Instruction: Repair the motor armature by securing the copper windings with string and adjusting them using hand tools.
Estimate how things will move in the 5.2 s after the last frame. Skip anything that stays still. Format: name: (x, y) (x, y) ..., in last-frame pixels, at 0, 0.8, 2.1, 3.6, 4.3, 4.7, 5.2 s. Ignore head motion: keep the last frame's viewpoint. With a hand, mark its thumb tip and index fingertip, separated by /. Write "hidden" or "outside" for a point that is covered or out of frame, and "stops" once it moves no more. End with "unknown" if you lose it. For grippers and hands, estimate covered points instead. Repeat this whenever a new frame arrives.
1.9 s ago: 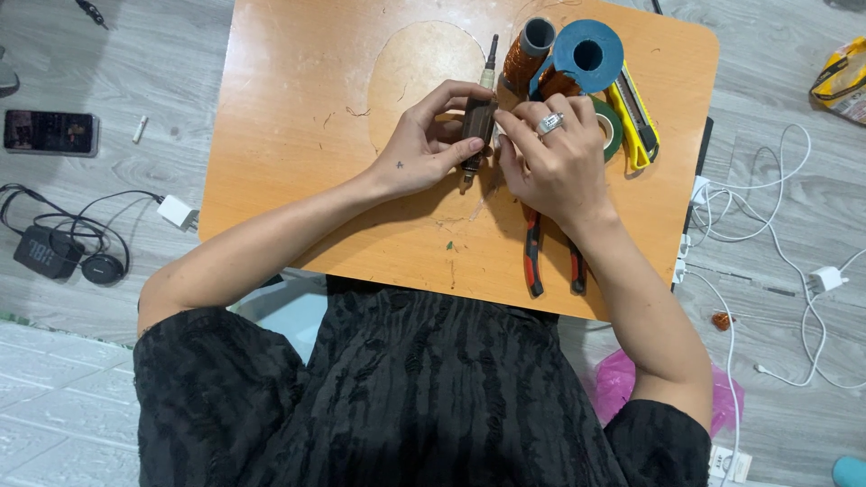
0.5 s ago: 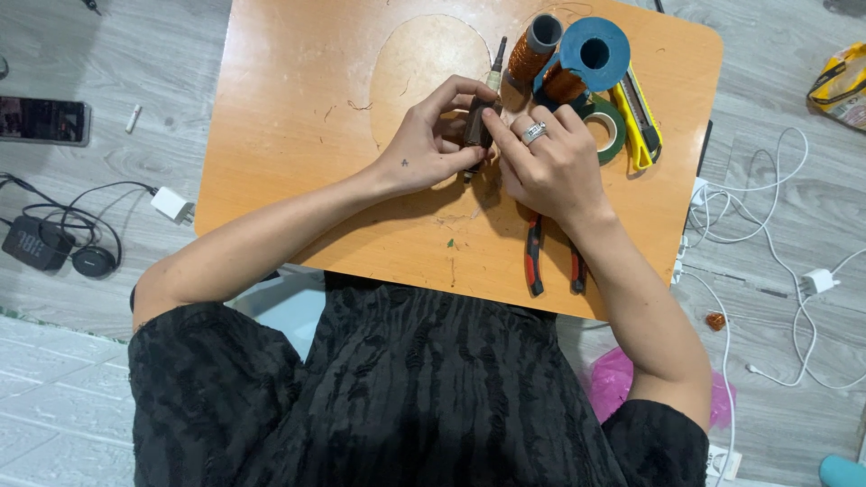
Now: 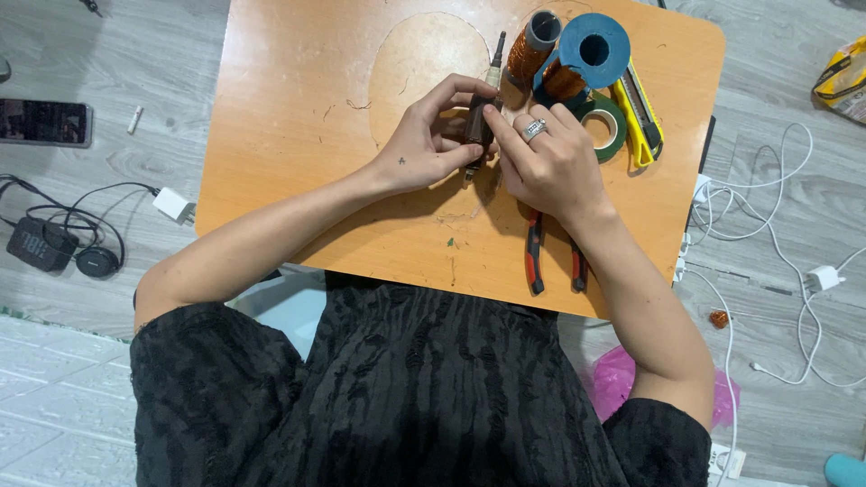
motor armature: (480, 119) (480, 118) (478, 117) (464, 102) (468, 105) (470, 109) (474, 112)
left hand: (483, 146)/(494, 95) (484, 147)/(496, 99) (479, 125)/(487, 99) (465, 106)/(468, 82) (468, 109)/(468, 85) (468, 112)/(471, 89) (470, 115)/(476, 94)
right hand: (501, 131)/(488, 107) (481, 134)/(490, 110) (502, 127)/(493, 116) (491, 146)/(477, 130) (499, 135)/(488, 126) (489, 130)/(495, 126) (491, 134)/(496, 135)

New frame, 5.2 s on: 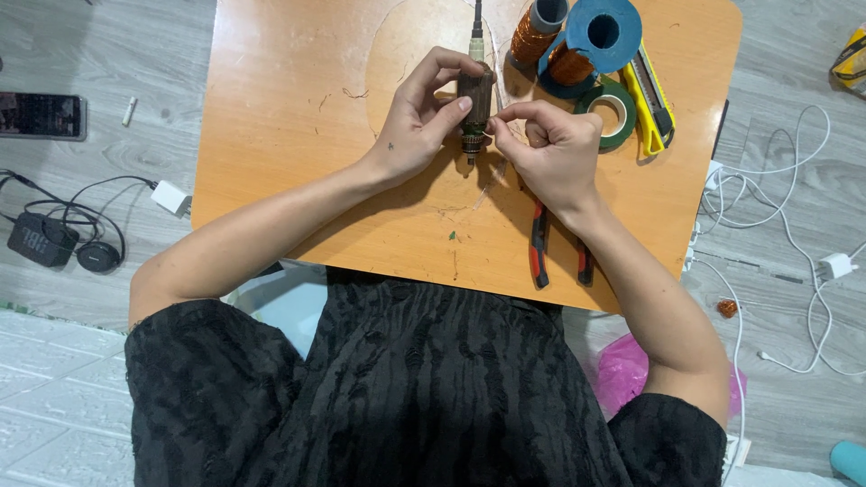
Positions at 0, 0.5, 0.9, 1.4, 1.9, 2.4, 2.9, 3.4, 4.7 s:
left hand: (471, 98)/(477, 75) (477, 103)/(492, 79) (478, 108)/(493, 86) (478, 103)/(487, 80) (479, 103)/(482, 75) (475, 102)/(483, 74) (476, 101)/(482, 74) (473, 101)/(484, 77) (471, 100)/(487, 81)

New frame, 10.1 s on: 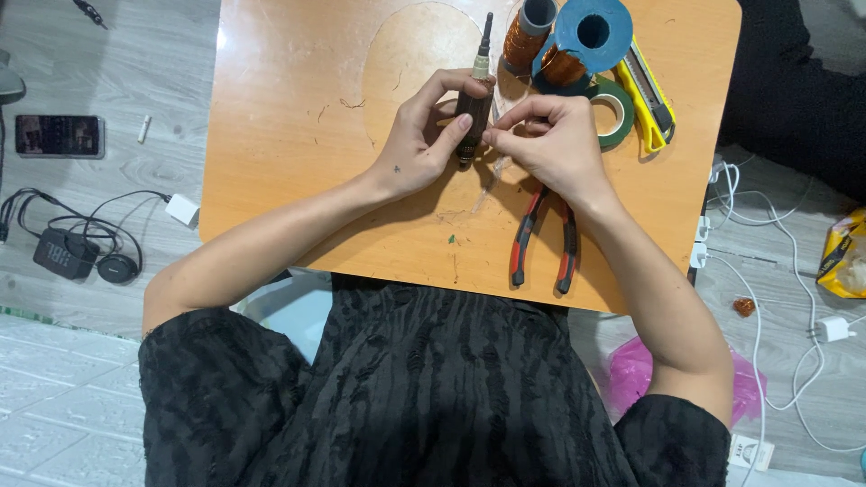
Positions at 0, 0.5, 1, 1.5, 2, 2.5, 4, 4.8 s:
left hand: (473, 116)/(480, 94) (476, 113)/(479, 90) (474, 112)/(480, 87) (472, 109)/(481, 88) (469, 107)/(480, 87) (466, 106)/(479, 85) (470, 109)/(470, 71) (472, 112)/(472, 72)

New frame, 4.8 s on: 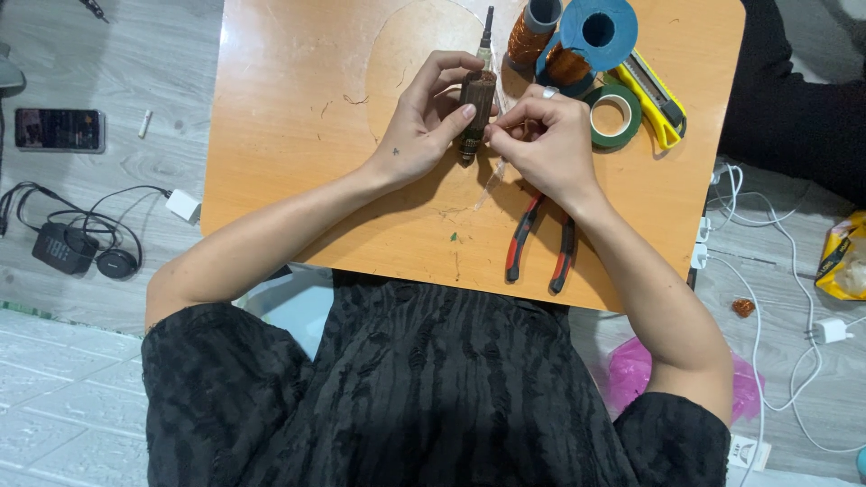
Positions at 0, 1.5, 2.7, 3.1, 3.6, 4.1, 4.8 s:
left hand: (476, 107)/(477, 67) (488, 120)/(495, 107) (484, 122)/(496, 99) (485, 123)/(496, 98) (481, 126)/(490, 99) (480, 127)/(490, 100) (479, 130)/(492, 92)

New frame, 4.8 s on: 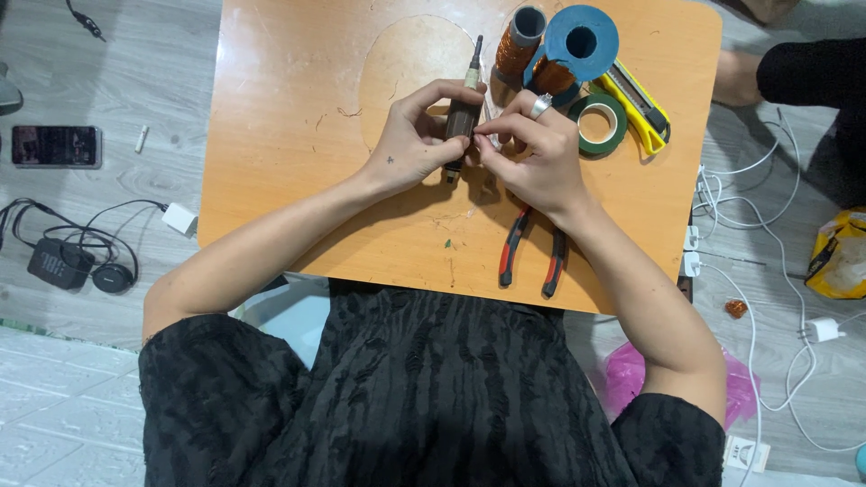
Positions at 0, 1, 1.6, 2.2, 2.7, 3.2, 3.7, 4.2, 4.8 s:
left hand: (470, 140)/(481, 104) (465, 141)/(472, 95) (465, 149)/(483, 93) (465, 153)/(486, 101) (461, 151)/(484, 107) (461, 142)/(477, 99) (456, 145)/(471, 85) (460, 148)/(476, 96) (465, 143)/(473, 93)
right hand: (475, 133)/(478, 129) (478, 124)/(484, 125) (486, 113)/(488, 111) (490, 102)/(496, 104) (496, 104)/(498, 107) (502, 113)/(487, 112) (499, 118)/(482, 118) (500, 122)/(486, 122) (480, 133)/(477, 126)

